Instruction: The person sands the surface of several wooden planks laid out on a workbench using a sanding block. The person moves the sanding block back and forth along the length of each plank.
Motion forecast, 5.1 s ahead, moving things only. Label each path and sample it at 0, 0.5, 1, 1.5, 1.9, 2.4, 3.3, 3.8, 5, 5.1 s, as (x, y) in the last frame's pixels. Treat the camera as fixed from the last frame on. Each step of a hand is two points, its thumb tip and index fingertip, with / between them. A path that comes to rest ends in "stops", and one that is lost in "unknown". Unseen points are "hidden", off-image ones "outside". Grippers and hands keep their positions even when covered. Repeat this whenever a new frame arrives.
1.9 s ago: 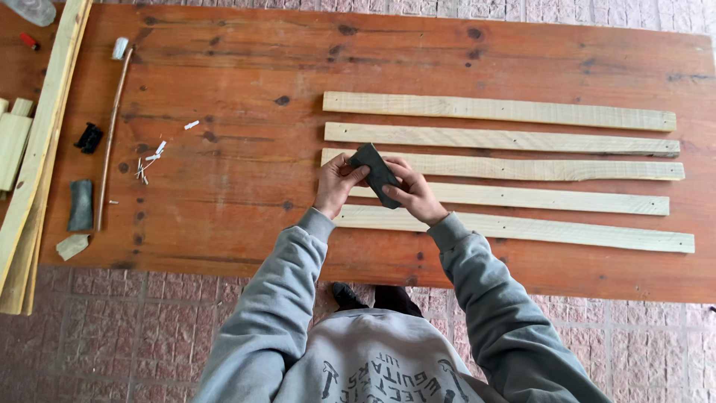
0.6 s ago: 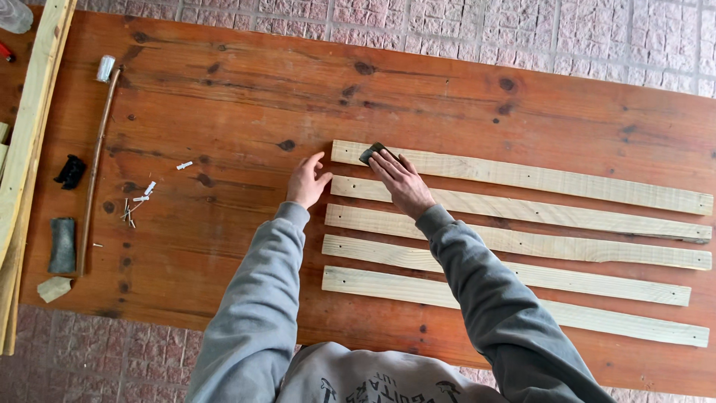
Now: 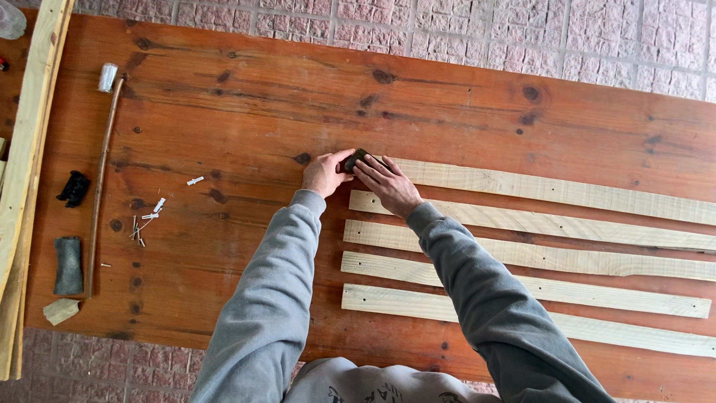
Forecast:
dark sanding block: (356, 162) (364, 165) (368, 155) (371, 168) (380, 157) (374, 173) (369, 171) (364, 161) (392, 167) (393, 168)
right hand: (375, 185)/(355, 170) (382, 191)/(360, 173) (390, 184)/(362, 161) (394, 197)/(369, 176) (394, 193)/(373, 165) (389, 201)/(370, 182) (387, 197)/(366, 179) (377, 190)/(359, 172) (406, 199)/(387, 179) (407, 199)/(388, 179)

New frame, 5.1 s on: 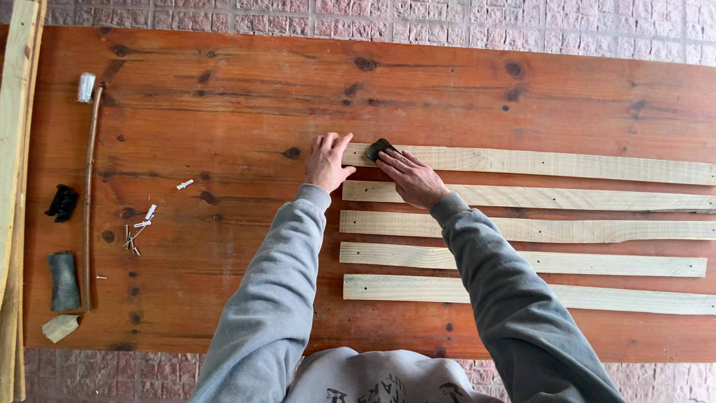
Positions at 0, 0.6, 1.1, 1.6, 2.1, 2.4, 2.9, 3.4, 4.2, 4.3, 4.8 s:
right hand: (398, 182)/(377, 163) (397, 183)/(375, 164) (414, 182)/(392, 163) (396, 185)/(375, 166) (409, 179)/(390, 157) (394, 184)/(375, 163) (412, 188)/(390, 166) (393, 185)/(373, 167) (399, 179)/(380, 161) (395, 183)/(375, 164) (410, 185)/(388, 168)

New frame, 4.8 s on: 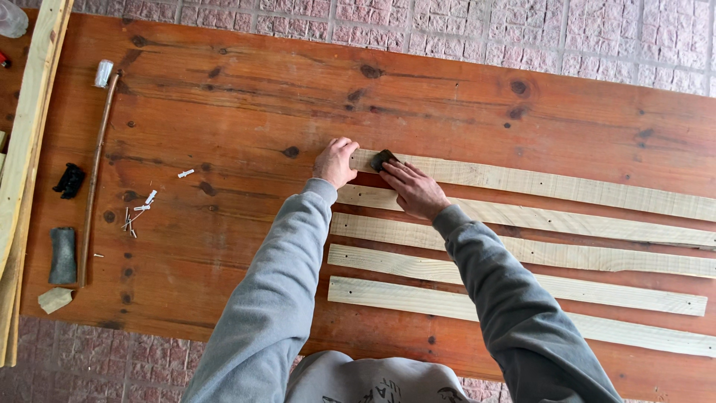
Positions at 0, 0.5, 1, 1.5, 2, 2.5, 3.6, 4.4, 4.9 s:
dark sanding block: (384, 161) (372, 158) (398, 166) (412, 164) (397, 155) (410, 170) (418, 169) (397, 170) (405, 159)
left hand: (354, 173)/(358, 150) (356, 173)/(360, 150) (369, 179)/(368, 151) (378, 176)/(380, 154) stops
right hand: (402, 195)/(381, 176) (387, 193)/(368, 172) (412, 203)/(394, 180) (423, 201)/(407, 177) (410, 190)/(394, 168) (423, 204)/(408, 186) (434, 200)/(418, 184) (417, 200)/(398, 183) (425, 192)/(407, 172)

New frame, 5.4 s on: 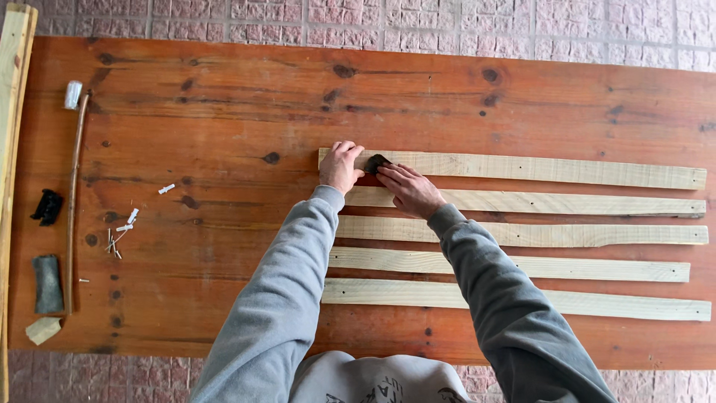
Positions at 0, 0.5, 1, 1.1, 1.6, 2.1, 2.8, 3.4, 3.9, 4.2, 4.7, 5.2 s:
dark sanding block: (378, 166) (388, 157) (413, 159) (416, 160) (424, 159) (418, 159) (428, 160) (414, 166) (434, 157) (418, 155) (432, 165) (411, 163)
left hand: (363, 175)/(363, 152) (362, 175)/(362, 151) (377, 177)/(372, 150) (383, 178)/(379, 151) (393, 174)/(391, 152) (394, 176)/(392, 155) stops
right hand: (399, 196)/(379, 178) (402, 192)/(386, 169) (427, 192)/(412, 172) (432, 192)/(415, 172) (442, 191)/(424, 172) (436, 190)/(419, 172) (450, 189)/(430, 172) (435, 196)/(417, 180) (452, 189)/(433, 169) (434, 186)/(416, 167) (452, 197)/(433, 179) (432, 192)/(413, 176)

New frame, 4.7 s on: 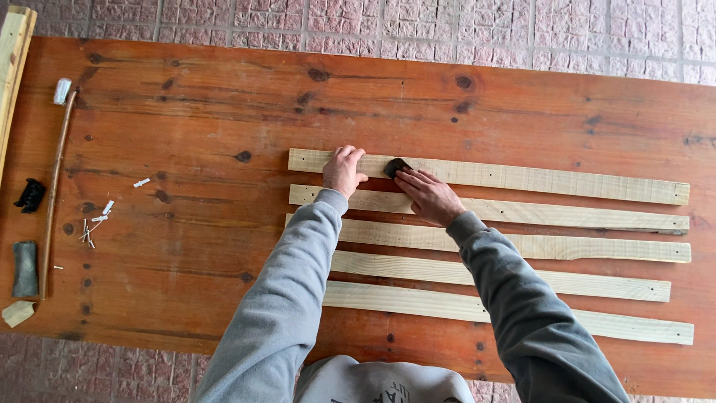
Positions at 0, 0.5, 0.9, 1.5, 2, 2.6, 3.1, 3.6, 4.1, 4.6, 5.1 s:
dark sanding block: (397, 169) (377, 166) (397, 168) (380, 167) (399, 166) (381, 167) (417, 168) (444, 171) (458, 171) (430, 159) (430, 179)
left hand: (367, 180)/(364, 156) (367, 179)/(364, 155) (367, 180)/(364, 156) (367, 179)/(364, 156) (367, 180)/(364, 156) (367, 180)/(363, 157) (368, 181)/(363, 155) (393, 182)/(390, 160) (393, 179)/(398, 161) (397, 183)/(399, 158) (397, 183)/(399, 159)
right hand: (417, 202)/(398, 183) (398, 197)/(379, 179) (419, 198)/(397, 181) (398, 199)/(380, 180) (419, 198)/(398, 178) (396, 196)/(383, 182) (426, 198)/(416, 184) (455, 200)/(442, 183) (467, 202)/(454, 181) (440, 189)/(426, 170) (447, 208)/(430, 193)

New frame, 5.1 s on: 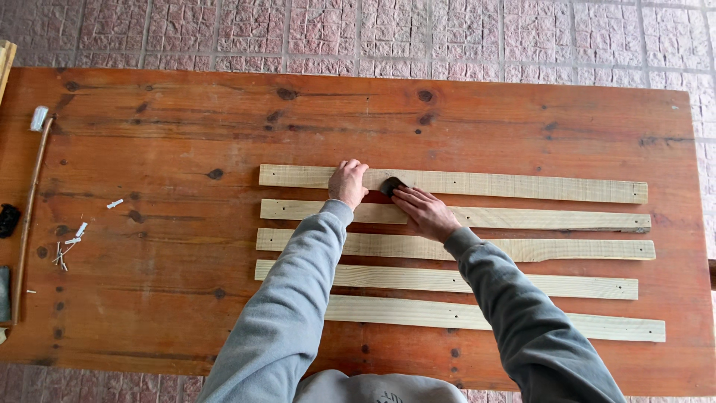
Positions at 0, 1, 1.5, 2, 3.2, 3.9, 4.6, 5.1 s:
dark sanding block: (393, 187) (390, 183) (405, 169) (387, 181) (395, 184) (389, 174) (418, 169) (407, 182)
right hand: (411, 214)/(394, 200) (406, 212)/(389, 196) (418, 198)/(403, 181) (403, 208)/(386, 193) (406, 216)/(391, 197) (405, 203)/(388, 187) (431, 201)/(415, 182) (423, 212)/(405, 195)

